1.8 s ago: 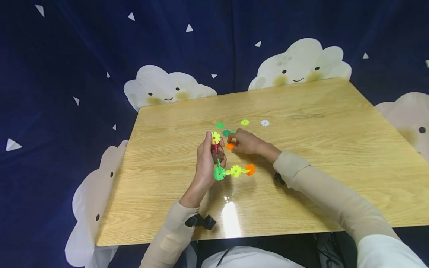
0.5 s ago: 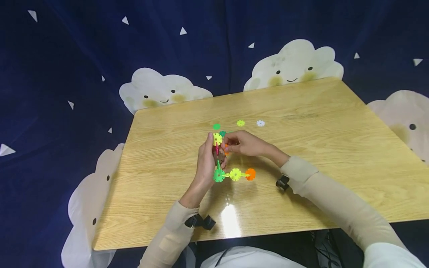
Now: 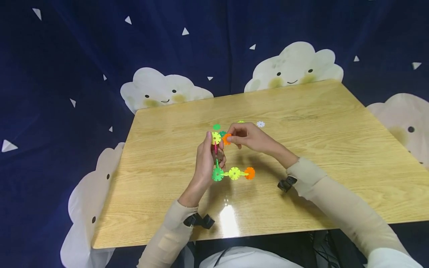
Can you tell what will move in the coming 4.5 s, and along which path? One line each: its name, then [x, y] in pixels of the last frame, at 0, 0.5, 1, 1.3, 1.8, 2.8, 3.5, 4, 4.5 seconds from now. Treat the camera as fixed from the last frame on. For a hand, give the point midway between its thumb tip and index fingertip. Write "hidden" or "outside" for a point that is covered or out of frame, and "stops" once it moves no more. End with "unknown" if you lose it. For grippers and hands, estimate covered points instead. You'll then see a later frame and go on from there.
multicolored snowflake block chain: [218, 173] [216, 172] [217, 171] [218, 171] [220, 172] [229, 171] stops
left hand: [218, 142] [215, 140] [215, 139] [216, 139] [218, 140] [219, 137] [225, 136] stops
right hand: [230, 140] [229, 135] [227, 135] [228, 135] [227, 136] [225, 136] [225, 136] [253, 116] [264, 120]

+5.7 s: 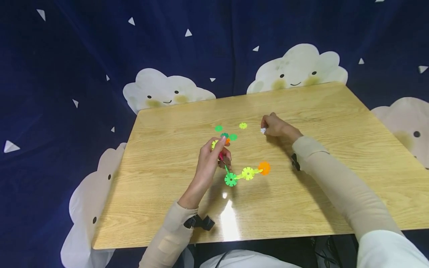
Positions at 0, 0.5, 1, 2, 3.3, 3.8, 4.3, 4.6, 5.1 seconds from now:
white snowflake disc: [263, 130] [262, 133] [263, 134] [266, 139] [255, 139] [241, 139] stops
right hand: [266, 130] [266, 131] [266, 133] [267, 138] [255, 144] [243, 139] [242, 133] stops

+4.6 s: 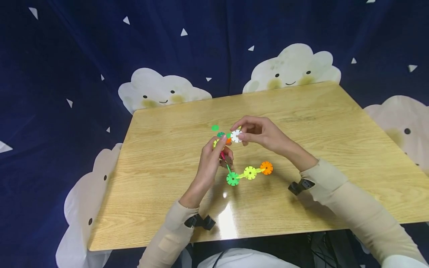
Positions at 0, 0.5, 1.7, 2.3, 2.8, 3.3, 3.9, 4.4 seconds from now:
multicolored snowflake block chain: [233, 178] [233, 179] [232, 181] [237, 178] [243, 180] [243, 180] [237, 180] [235, 179]
orange snowflake disc: [229, 141] [229, 141] [230, 145] [227, 143] [226, 148] [221, 150] [216, 150] [214, 149]
white snowflake disc: [236, 136] [236, 136] [235, 142] [234, 138] [231, 142] [226, 143] [221, 144] [219, 143]
left hand: [230, 140] [230, 141] [230, 143] [229, 141] [229, 144] [227, 143] [222, 145] [218, 145]
right hand: [237, 134] [237, 133] [235, 139] [234, 136] [230, 140] [228, 131] [242, 124] [244, 123]

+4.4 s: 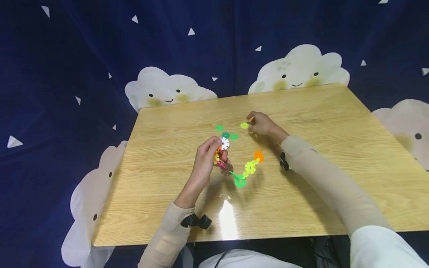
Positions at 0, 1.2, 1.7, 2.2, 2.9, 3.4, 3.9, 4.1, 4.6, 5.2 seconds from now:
multicolored snowflake block chain: [240, 180] [227, 178] [232, 179] [232, 179] [234, 179] [235, 180] [236, 180] [235, 181] [234, 181] [232, 185]
orange snowflake disc: [219, 150] [204, 149] [211, 149] [211, 149] [212, 149] [212, 149] [212, 150] [212, 150] stops
white snowflake disc: [225, 144] [209, 143] [216, 143] [216, 143] [217, 143] [218, 144] [218, 144] [217, 145] stops
yellow snowflake disc: [244, 125] [243, 126] [237, 126] [224, 126] [223, 131] [223, 134] [222, 135] [221, 136] stops
left hand: [224, 145] [210, 144] [215, 144] stops
right hand: [249, 124] [245, 127] [239, 125] [227, 126] [227, 130] [227, 132] [227, 134] [226, 135] [224, 135] [224, 138]

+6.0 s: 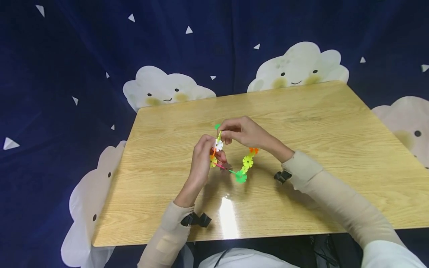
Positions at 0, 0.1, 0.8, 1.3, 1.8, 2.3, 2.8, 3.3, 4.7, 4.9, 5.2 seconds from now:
light green snowflake disc: [233, 137] [233, 137] [233, 137] [233, 137] [233, 137] [235, 141] [235, 145] [229, 146] [220, 135] stops
right hand: [222, 136] [221, 138] [223, 128] [236, 134] [235, 137] [236, 141] [235, 147] [230, 147] unknown

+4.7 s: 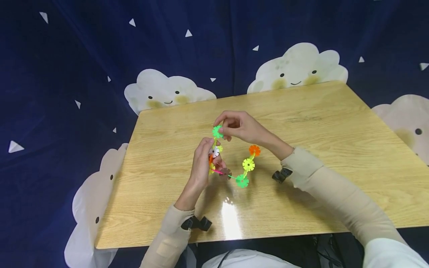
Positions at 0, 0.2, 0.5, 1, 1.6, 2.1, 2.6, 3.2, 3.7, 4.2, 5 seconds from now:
multicolored snowflake block chain: [242, 180] [242, 180] [241, 180] [239, 182] [239, 186] [238, 182] [234, 174] [225, 173] [222, 172] [224, 171] [226, 173]
orange snowflake disc: [211, 159] [211, 159] hidden hidden hidden [212, 160] [215, 166] [206, 166] [203, 165] [206, 163] [208, 165]
white snowflake disc: [216, 151] [216, 151] [214, 153] [214, 153] [215, 156] [215, 153] [214, 157] [205, 157] [202, 156] [205, 154] [208, 156]
yellow snowflake disc: [215, 142] [216, 143] hidden hidden hidden hidden [212, 148] [203, 148] [201, 148] [204, 146] [206, 147]
light green snowflake disc: [220, 135] [218, 133] [217, 135] [215, 137] [216, 140] [216, 135] [214, 142] [204, 139] [201, 139] [203, 137] [207, 138]
left hand: [218, 142] [218, 142] [218, 143] [217, 144] [219, 146] [219, 142] [215, 138] [205, 140] [201, 140] [203, 138] [207, 139]

